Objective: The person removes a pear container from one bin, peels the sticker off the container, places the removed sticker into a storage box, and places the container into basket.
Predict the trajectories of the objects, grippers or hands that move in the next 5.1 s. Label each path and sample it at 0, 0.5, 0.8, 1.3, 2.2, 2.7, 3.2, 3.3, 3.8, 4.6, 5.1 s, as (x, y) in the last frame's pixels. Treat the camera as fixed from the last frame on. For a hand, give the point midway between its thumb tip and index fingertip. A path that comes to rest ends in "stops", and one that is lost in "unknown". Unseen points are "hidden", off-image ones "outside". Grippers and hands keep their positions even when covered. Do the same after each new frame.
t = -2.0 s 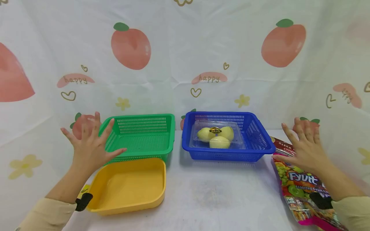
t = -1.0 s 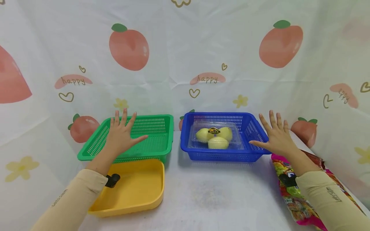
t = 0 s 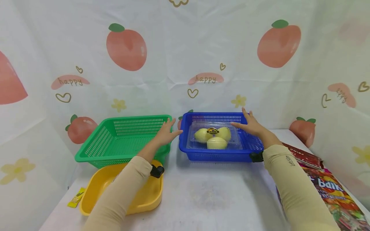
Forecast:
clear plastic container of pears: (214, 136) (214, 136) (214, 136) (214, 136) (213, 135) (213, 134) (215, 133) (215, 132) (218, 130) (220, 126) (222, 125)
left hand: (177, 125) (183, 128) (184, 132) unknown
right hand: (237, 115) (231, 123) (228, 130) (228, 133) (225, 133) (227, 130) (229, 128) (229, 127) (232, 124) (236, 118) (239, 117)

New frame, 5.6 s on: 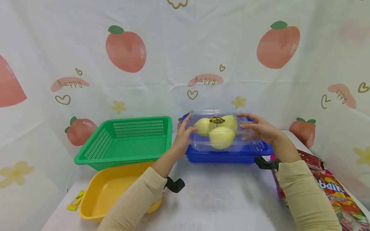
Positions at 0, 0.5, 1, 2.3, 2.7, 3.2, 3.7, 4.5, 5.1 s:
clear plastic container of pears: (219, 130) (215, 134) (211, 146) (211, 184) (210, 189) (210, 192) stops
left hand: (193, 121) (186, 125) (181, 138) (181, 181) (182, 188) (182, 193) (180, 192) stops
right hand: (238, 121) (237, 124) (235, 137) (238, 174) (237, 180) (234, 184) (234, 185) (239, 176) (227, 168)

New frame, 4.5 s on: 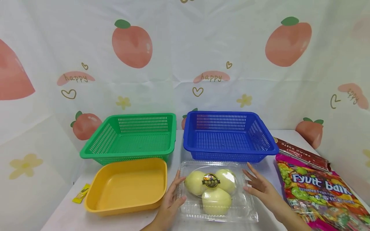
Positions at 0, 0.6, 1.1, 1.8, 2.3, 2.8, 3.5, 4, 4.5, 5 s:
right hand: (244, 175) (233, 167) (215, 169) (204, 177) (205, 178) (207, 178) stops

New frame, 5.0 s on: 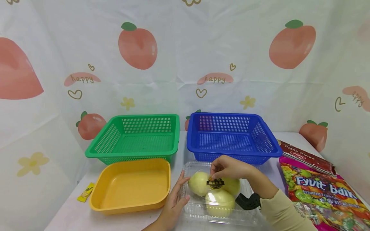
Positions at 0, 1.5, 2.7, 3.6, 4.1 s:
black and gold sticker: (216, 183) (219, 182) (221, 180) (232, 170) (234, 164)
right hand: (211, 181) (216, 177) (221, 174) (232, 165) (233, 159)

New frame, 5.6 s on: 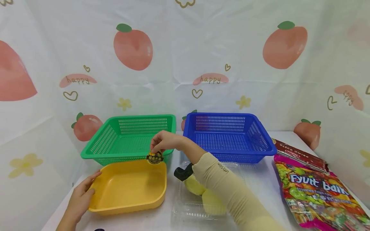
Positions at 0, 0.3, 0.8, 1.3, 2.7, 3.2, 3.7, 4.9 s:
black and gold sticker: (154, 157) (145, 165) (133, 176) (129, 188) (132, 189) stops
left hand: (94, 181) (92, 182) (91, 180) (89, 181) (91, 181) (91, 181) (90, 178) (116, 160)
right hand: (149, 153) (138, 161) (128, 172) (124, 182) (131, 184) (128, 184) (137, 176) (182, 170)

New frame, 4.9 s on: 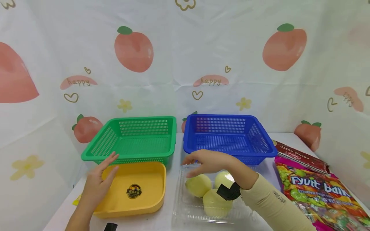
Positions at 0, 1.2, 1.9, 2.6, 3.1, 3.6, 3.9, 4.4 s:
left hand: (116, 161) (168, 175) (181, 187) (188, 195) (190, 198) (190, 197) (189, 197) (187, 195)
right hand: (183, 172) (234, 177) (237, 192) (233, 199) (231, 200) (231, 199) stops

